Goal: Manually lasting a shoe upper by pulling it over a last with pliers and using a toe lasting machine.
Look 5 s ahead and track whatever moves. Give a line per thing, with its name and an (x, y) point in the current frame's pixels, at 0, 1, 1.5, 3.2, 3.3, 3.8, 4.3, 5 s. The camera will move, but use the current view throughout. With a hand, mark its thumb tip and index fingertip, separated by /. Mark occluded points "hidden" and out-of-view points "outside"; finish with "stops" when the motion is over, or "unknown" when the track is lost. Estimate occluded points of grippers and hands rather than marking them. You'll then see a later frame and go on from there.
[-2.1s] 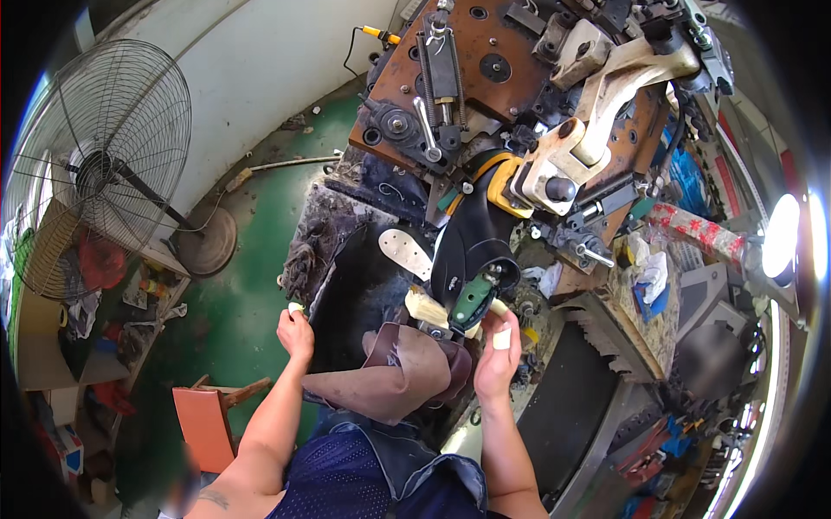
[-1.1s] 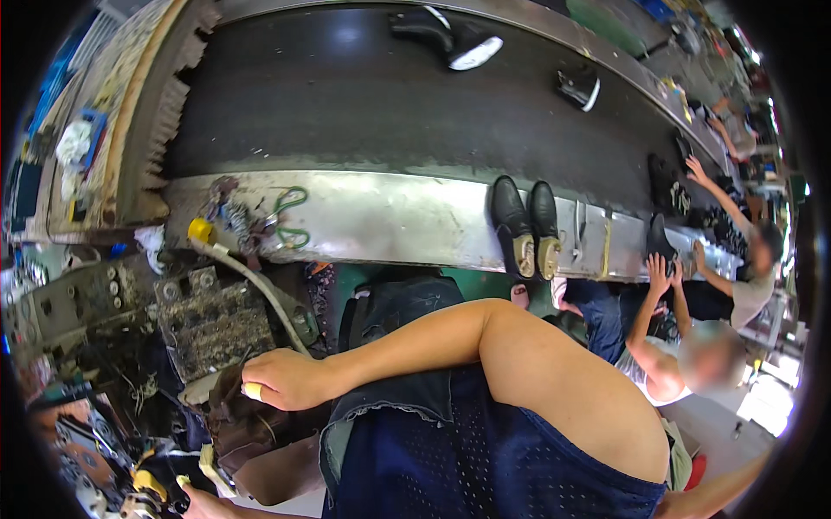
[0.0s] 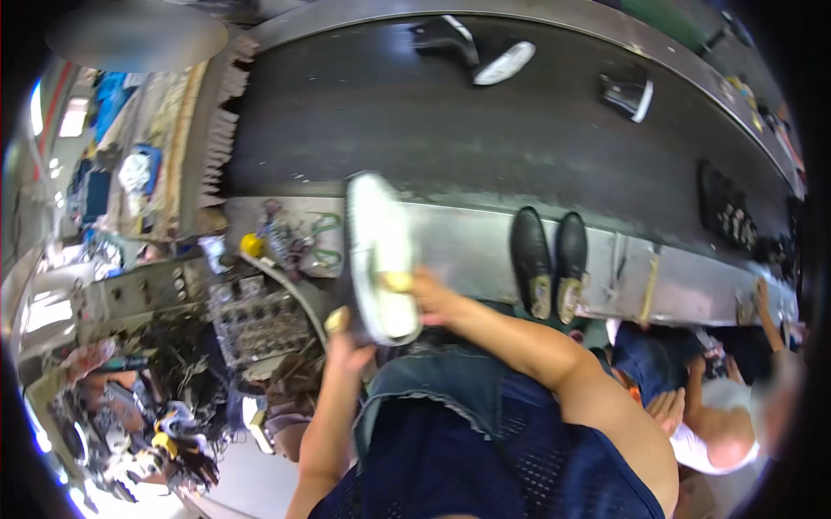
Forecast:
black ankle boot with white bottom: (377, 259) (531, 76) stops
black leather loafer on a last: (571, 262) (563, 259) (549, 236) (317, 273) (318, 274) (333, 292) (334, 290) (304, 308)
left hand: (343, 314)/(352, 304) (384, 299)/(388, 301) (405, 257)/(418, 260) (226, 206)/(268, 194) (225, 205)/(270, 193) (233, 235)/(295, 219) (260, 242)/(302, 234) (224, 274)/(267, 240)
right hand: (378, 284)/(361, 267) (544, 307)/(573, 285) (533, 293)/(562, 266) (360, 264)/(345, 279) (359, 265)/(344, 279) (379, 284)/(364, 293) (386, 277)/(371, 288) (353, 350)/(359, 283)

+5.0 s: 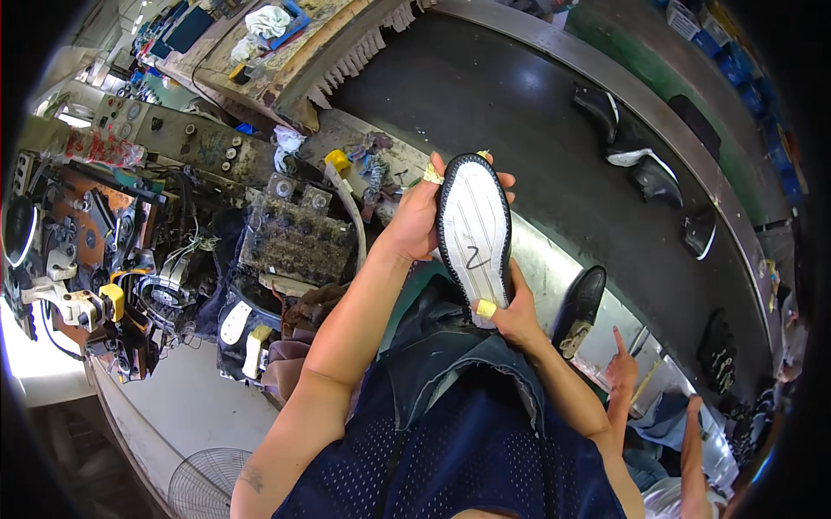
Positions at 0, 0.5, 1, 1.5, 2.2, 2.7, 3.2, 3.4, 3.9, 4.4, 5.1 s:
black leather loafer on a last: (475, 237) (504, 248) (512, 245) (511, 247) (533, 274) (557, 283) (559, 279) (565, 275) (544, 269) (543, 277) (552, 273)
left hand: (430, 152)/(492, 159) (455, 140)/(506, 153) (470, 150)/(527, 175) (479, 150)/(530, 178) (528, 192)/(557, 221) (567, 209)/(585, 243) (574, 209)/(586, 237) (575, 206)/(588, 234) (563, 229)/(557, 232) (564, 240)/(557, 241) (574, 235)/(564, 223)
right hand: (472, 304)/(497, 251) (532, 248)/(485, 255) (542, 262)/(502, 253) (541, 261)/(500, 253) (548, 290)/(514, 279) (565, 301)/(535, 288) (564, 296)/(537, 295) (576, 291)/(547, 283) (560, 305)/(556, 302) (624, 362)/(632, 354) (623, 356)/(622, 360)

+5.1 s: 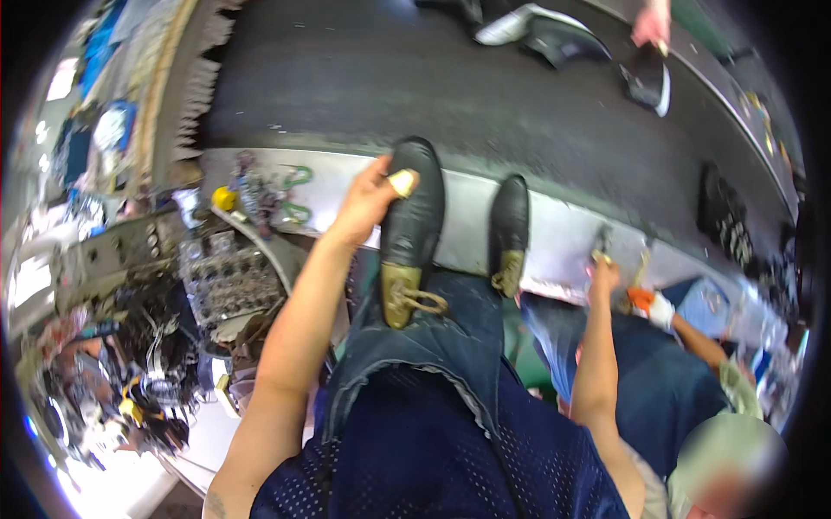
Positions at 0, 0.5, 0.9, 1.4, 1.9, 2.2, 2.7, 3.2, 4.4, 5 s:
black leather loafer on a last: (410, 230) (346, 259) (293, 231) (284, 240) (259, 303) (236, 322) (262, 316) (293, 303) (317, 280) (312, 280)
metal lasting pliers: (601, 249) (434, 238) (359, 253) (357, 271) (325, 308) (342, 253) (303, 242) (327, 224) (364, 220) (340, 207)
left hand: (412, 176)/(408, 159) (315, 229)/(321, 195) (239, 206)/(251, 192) (222, 214)/(234, 196) (198, 296)/(213, 220) (164, 280)/(216, 231) (196, 244)/(236, 209) (228, 209)/(279, 191) (286, 163)/(340, 168) (257, 183)/(313, 179)
right hand: (598, 252)/(599, 257) (424, 245)/(422, 246) (325, 241)/(331, 241) (320, 255)/(315, 252) (307, 360)/(320, 292) (329, 274)/(325, 256) (342, 261)/(313, 234) (363, 261)/(366, 236) (383, 252)/(385, 228) (378, 239)/(359, 215)

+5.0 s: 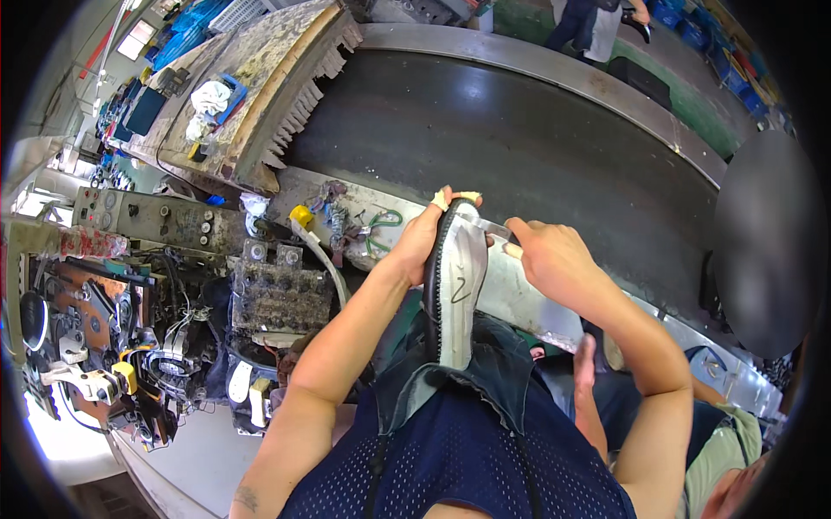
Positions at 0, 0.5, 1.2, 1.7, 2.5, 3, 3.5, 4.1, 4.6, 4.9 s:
metal lasting pliers: (496, 231) (500, 254) (499, 258) (497, 263) (477, 288) (497, 274) (493, 268) (476, 258) (493, 260) (483, 257)
left hand: (446, 190)/(479, 206) (450, 194)/(481, 208) (456, 202)/(485, 214) (455, 202)/(488, 218) (440, 198)/(476, 214) (445, 194)/(486, 209) (446, 200)/(484, 214) (452, 193)/(489, 211) (452, 192)/(488, 213) (455, 207)/(488, 228)
right hand: (522, 257)/(512, 238) (490, 267)/(501, 275) (506, 274)/(508, 262) (527, 271)/(514, 255) (477, 314)/(483, 317) (471, 281)/(486, 301) (490, 297)/(484, 291) (472, 280)/(482, 288) (469, 270)/(473, 285) (468, 281)/(481, 290)

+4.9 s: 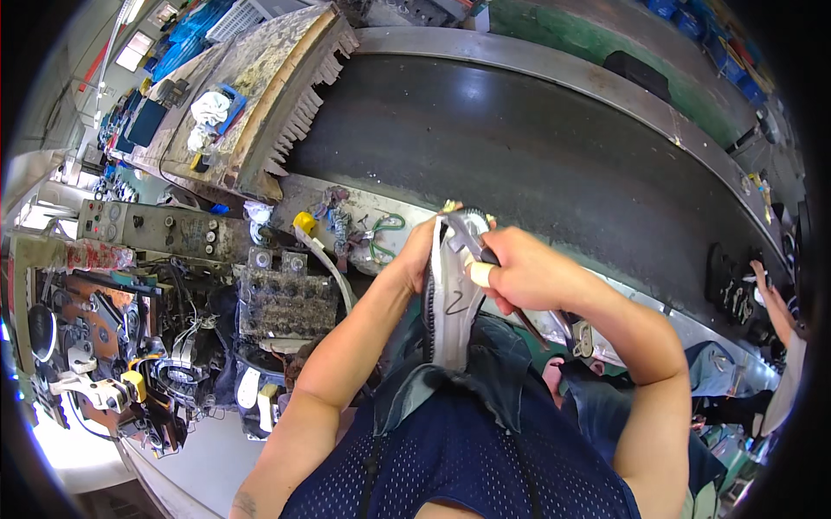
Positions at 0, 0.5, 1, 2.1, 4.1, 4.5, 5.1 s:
black leather loafer on a last: (453, 289) (458, 280) (472, 277) (410, 329) (417, 307) (428, 294) (409, 322)
metal lasting pliers: (483, 256) (495, 261) (519, 257) (514, 246) (507, 271) (494, 296) (504, 297)
left hand: (455, 207)/(489, 227) (476, 272)/(445, 204) (493, 262)/(480, 215) (427, 330)/(432, 277) (435, 299)/(420, 263) (432, 302)/(417, 259) (428, 322)/(412, 281)
right hand: (469, 279)/(482, 288) (478, 261)/(471, 272) (495, 226)/(485, 241) (525, 239)/(528, 235) (514, 284)/(527, 270) (489, 319)/(508, 314) (523, 311)/(525, 294)

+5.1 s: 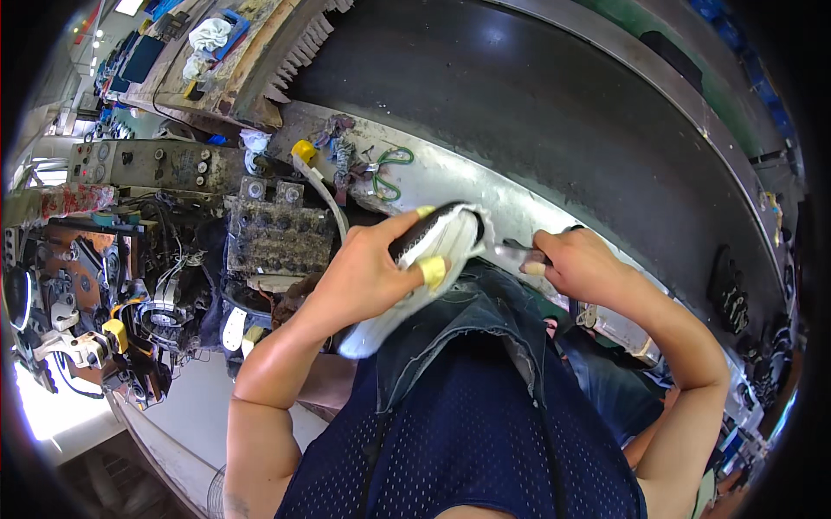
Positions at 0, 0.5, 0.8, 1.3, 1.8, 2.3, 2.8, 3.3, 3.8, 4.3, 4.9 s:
black leather loafer on a last: (418, 272) (438, 252) (421, 328) (422, 239) (420, 238) (398, 202) (475, 228) (489, 233) (465, 221) stops
metal lasting pliers: (525, 256) (517, 272) (534, 350) (519, 288) (513, 280) (513, 242) (533, 190) (523, 226) (561, 202) hidden hidden
left hand: (442, 276)/(424, 224) (440, 269)/(426, 212) (430, 345)/(435, 275) (439, 242)/(417, 188) (434, 226)/(415, 178) (391, 146)/(394, 142) (474, 254)/(458, 185) (496, 253)/(488, 200) (459, 203)/(449, 183) (412, 168)/(451, 166) (391, 164)/(424, 171)
right hand: (544, 275)/(549, 256) (510, 299)/(531, 295) (533, 364)/(561, 343) (521, 317)/(524, 295) (506, 305)/(522, 297) (512, 263)/(520, 245) (552, 193)/(540, 177) (546, 239)/(542, 225) (547, 234)/(557, 235) (502, 202)/(489, 207) (505, 183)/(482, 185)

